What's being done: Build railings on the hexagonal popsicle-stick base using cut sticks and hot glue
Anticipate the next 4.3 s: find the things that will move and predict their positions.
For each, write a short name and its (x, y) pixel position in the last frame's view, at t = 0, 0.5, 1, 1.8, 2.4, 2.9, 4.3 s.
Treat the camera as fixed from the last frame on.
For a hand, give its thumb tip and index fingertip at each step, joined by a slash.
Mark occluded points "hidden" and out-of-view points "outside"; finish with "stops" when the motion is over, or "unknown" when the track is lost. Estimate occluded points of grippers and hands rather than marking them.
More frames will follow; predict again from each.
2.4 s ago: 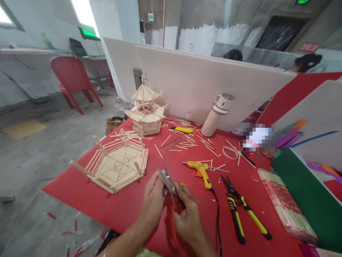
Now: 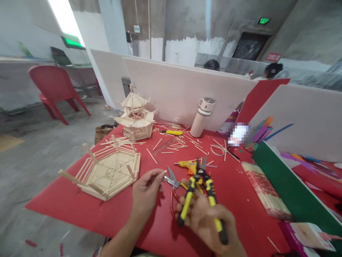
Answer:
black and yellow snips: (201, 194) (164, 204) (162, 200) (162, 197) (163, 201) (164, 197) (167, 196)
small cut wooden stick piece: (164, 172) (160, 173) (158, 172) (154, 172) hidden hidden hidden
left hand: (165, 175)/(164, 173) (157, 175)/(162, 175) (154, 175)/(162, 175) (152, 166)/(154, 180) (158, 172)/(157, 187) (156, 169)/(156, 183) (162, 172)/(156, 183)
right hand: (209, 199)/(184, 185) (168, 237)/(158, 221) (167, 238)/(155, 220) (161, 233)/(156, 186) (161, 233)/(160, 193) (167, 221)/(168, 184) (171, 217)/(172, 184)

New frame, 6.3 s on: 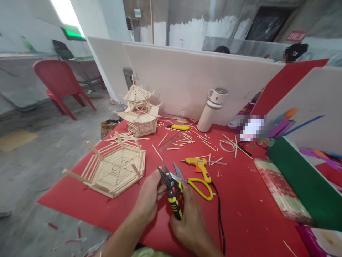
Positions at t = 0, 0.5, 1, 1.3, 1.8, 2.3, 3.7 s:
black and yellow snips: (173, 195) (174, 201) (175, 204) (177, 209) (177, 206) (176, 214) hidden
small cut wooden stick piece: hidden (162, 173) (165, 173) (165, 175) (166, 175) (168, 177) (164, 174)
left hand: (167, 170)/(162, 182) (163, 167)/(160, 181) (167, 170)/(163, 183) (168, 171)/(164, 183) (166, 169)/(167, 177) (169, 179)/(174, 181) (165, 173)/(172, 173)
right hand: (178, 216)/(177, 184) (179, 234)/(168, 195) (178, 244)/(167, 206) (180, 252)/(167, 213) (180, 250)/(169, 212) (173, 251)/(162, 224) unknown

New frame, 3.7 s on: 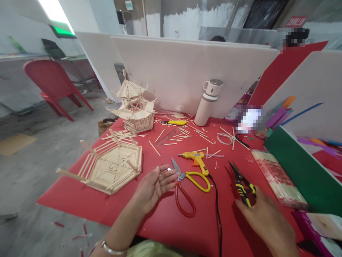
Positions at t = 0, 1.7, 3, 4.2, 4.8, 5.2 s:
scissors with red and yellow handles: (184, 182) (184, 182) (184, 185) (171, 195) (172, 196) (173, 196)
black and yellow snips: hidden (243, 191) (242, 200) stops
small cut wooden stick piece: (160, 169) (195, 169) (158, 172) (154, 181) (160, 181) hidden
left hand: (160, 169)/(168, 168) (197, 171)/(195, 172) (158, 175)/(159, 176) (153, 181)/(157, 190) (157, 181)/(160, 189) (159, 183)/(163, 191)

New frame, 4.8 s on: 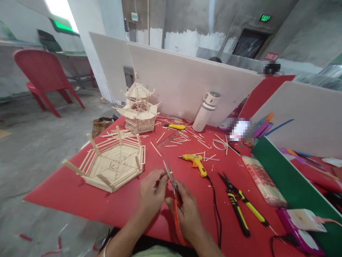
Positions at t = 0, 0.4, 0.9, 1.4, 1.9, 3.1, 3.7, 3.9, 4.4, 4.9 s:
scissors with red and yellow handles: (175, 193) (177, 193) (173, 188) (175, 186) (176, 188) (181, 186) (180, 187) (180, 186) (181, 188) (187, 191)
small cut wooden stick piece: (167, 176) hidden hidden hidden hidden hidden hidden hidden hidden (159, 182)
left hand: (165, 175)/(167, 184) (168, 177)/(170, 185) (166, 171)/(168, 180) (169, 168)/(168, 177) (170, 170)/(167, 175) (173, 172)/(165, 180) (171, 175)/(163, 181) (171, 177)/(164, 182) (167, 170)/(162, 180) (160, 182)/(156, 182)
right hand: (168, 198)/(170, 180) (174, 196)/(177, 188) (170, 193)/(170, 188) (171, 190)/(170, 186) (176, 199)/(173, 189) (180, 194)/(179, 186) (178, 195)/(177, 187) (179, 195)/(178, 186) (180, 193)/(178, 190) (189, 202)/(189, 191)

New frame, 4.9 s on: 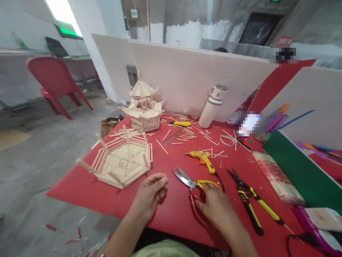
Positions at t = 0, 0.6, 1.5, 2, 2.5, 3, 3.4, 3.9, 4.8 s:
scissors with red and yellow handles: (196, 188) (175, 201) stops
yellow hot glue gun: (204, 158) (190, 164) (162, 179) (161, 180) (161, 179) (161, 179) (162, 179) (188, 165) (198, 166)
small cut wooden stick piece: (167, 179) (156, 185) (127, 196) (130, 198) (130, 198) (131, 198) (130, 197) (126, 197) (125, 191)
left hand: (168, 179)/(164, 179) (156, 184)/(153, 184) (126, 199)/(129, 196) (129, 197)/(132, 200) (129, 198)/(132, 201) (130, 198)/(133, 201) (130, 198)/(132, 202) (126, 198)/(127, 200) (128, 191)/(127, 197)

